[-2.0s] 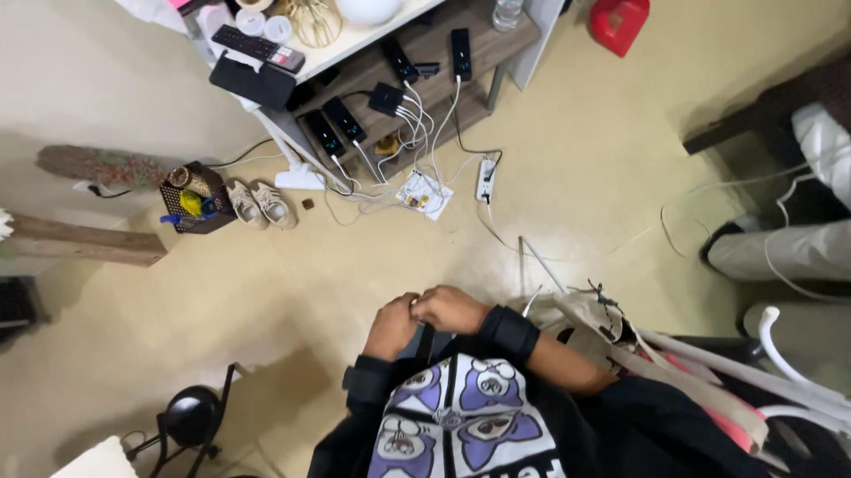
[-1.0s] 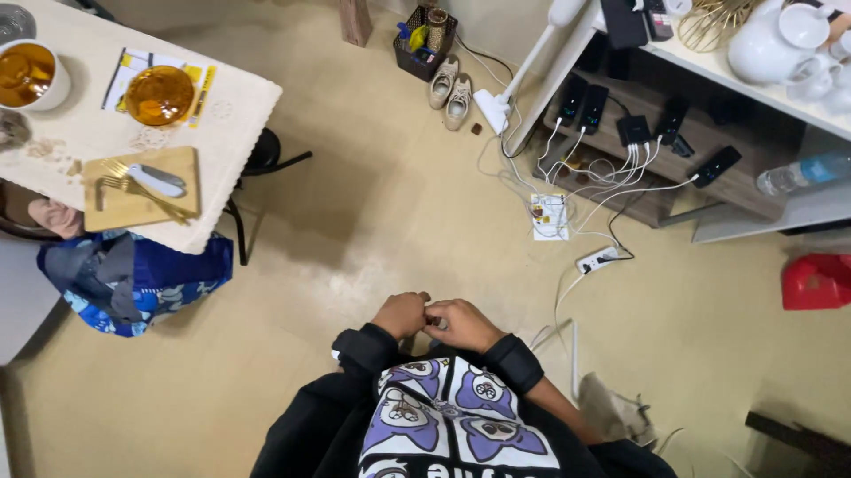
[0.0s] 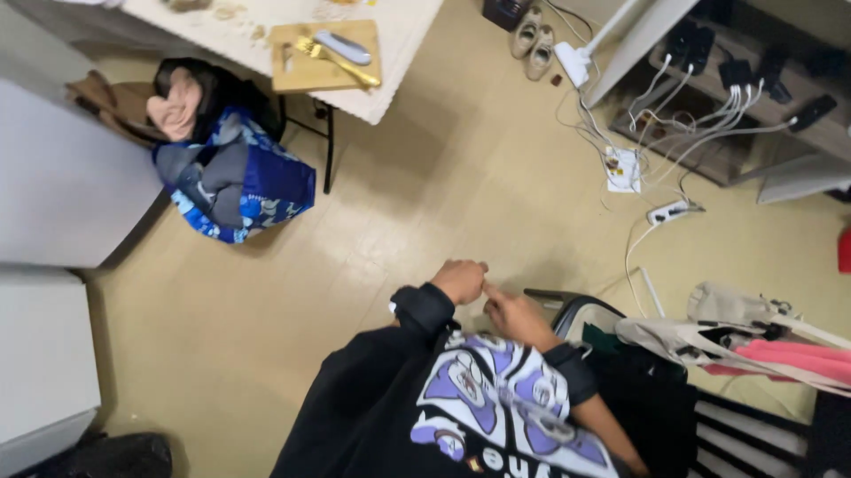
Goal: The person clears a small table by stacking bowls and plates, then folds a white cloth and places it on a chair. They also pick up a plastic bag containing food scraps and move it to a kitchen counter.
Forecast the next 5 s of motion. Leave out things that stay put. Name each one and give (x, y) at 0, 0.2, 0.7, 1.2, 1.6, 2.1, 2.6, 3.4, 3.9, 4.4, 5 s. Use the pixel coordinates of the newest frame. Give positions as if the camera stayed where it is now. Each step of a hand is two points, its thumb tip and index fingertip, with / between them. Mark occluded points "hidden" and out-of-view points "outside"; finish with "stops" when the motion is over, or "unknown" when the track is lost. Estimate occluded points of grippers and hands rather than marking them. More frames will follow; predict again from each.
white cloth: hidden hidden hidden outside outside outside outside (21, 76) (38, 74) (32, 77) outside
left hand: (479, 288)/(480, 278) (460, 334)/(458, 324) (381, 353)/(369, 337) (180, 299)/(171, 288) (125, 235)/(132, 232) (154, 90)/(144, 83) (137, 5)/outside outside/(28, 89) outside outside (16, 60)/(19, 49)
right hand: (490, 312)/(483, 287) (468, 355)/(462, 336) (401, 359)/(393, 341) (255, 237)/(254, 224) (233, 121)/(248, 99) (218, 75)/(223, 53) (191, 85)/(187, 85) (62, 91)/(55, 67) (93, 49)/(108, 53) (85, 19)/(105, 33) (49, 92)/(51, 74)

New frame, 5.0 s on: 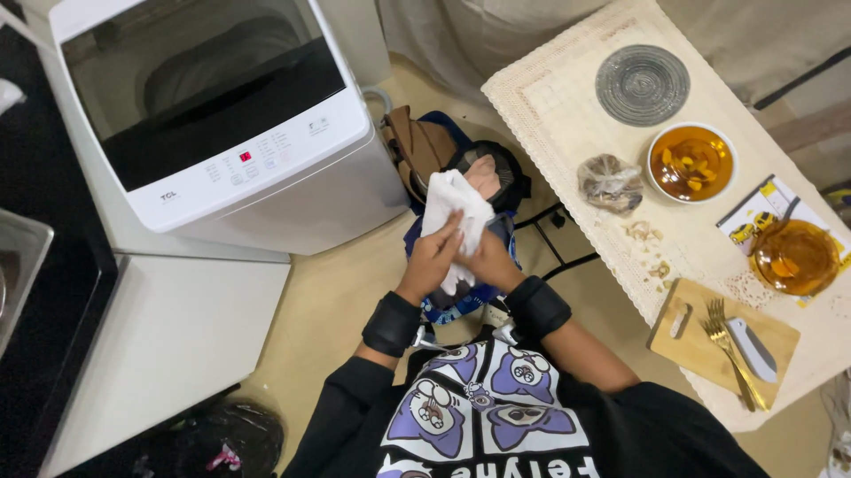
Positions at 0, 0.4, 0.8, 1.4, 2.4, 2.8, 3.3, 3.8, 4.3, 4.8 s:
white cloth: (455, 219) (483, 234) (491, 149) (534, 100) (537, 110) (537, 110) (537, 110) hidden hidden hidden
knotted clear plastic bag of food scraps: (610, 183) (610, 183) (610, 183) (610, 183) (581, 202) (546, 241) (390, 381) outside outside outside
left hand: (458, 233)/(457, 210) (458, 241)/(450, 219) (486, 164)/(479, 150) (543, 160)/(506, 131) (591, 189)/(589, 180) (549, 233)/(550, 224) (381, 364)/(379, 349) outside/(252, 463) outside outside
right hand: (452, 251)/(457, 225) (506, 225)/(500, 216) (580, 230)/(593, 218) (626, 268)/(651, 253) (589, 252)/(609, 234) (544, 274)/(564, 242) (423, 349)/(389, 337) (296, 473)/(272, 447) outside outside

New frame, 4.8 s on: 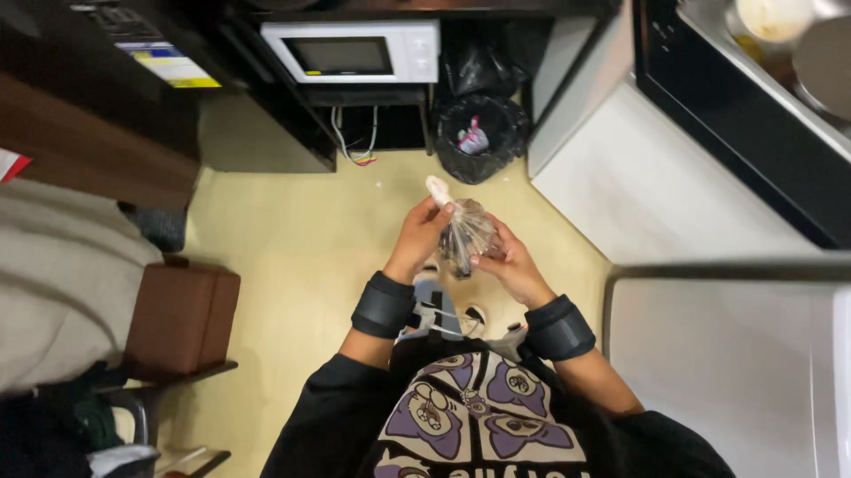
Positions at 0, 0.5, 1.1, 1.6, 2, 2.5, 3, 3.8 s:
knotted clear plastic bag of food scraps: (465, 235) (394, 148) (334, 62) outside outside outside outside hidden
left hand: (452, 207)/(459, 204) (387, 126)/(393, 125) (335, 45)/(340, 41) outside outside outside (303, 41)/(302, 36) (286, 299)/(282, 298)
right hand: (474, 261)/(482, 213) (405, 166)/(406, 129) (343, 81)/(345, 51) (337, 13)/outside (353, 11)/(346, 1) outside/(360, 8) (333, 62)/(343, 71) (288, 228)/(283, 227)

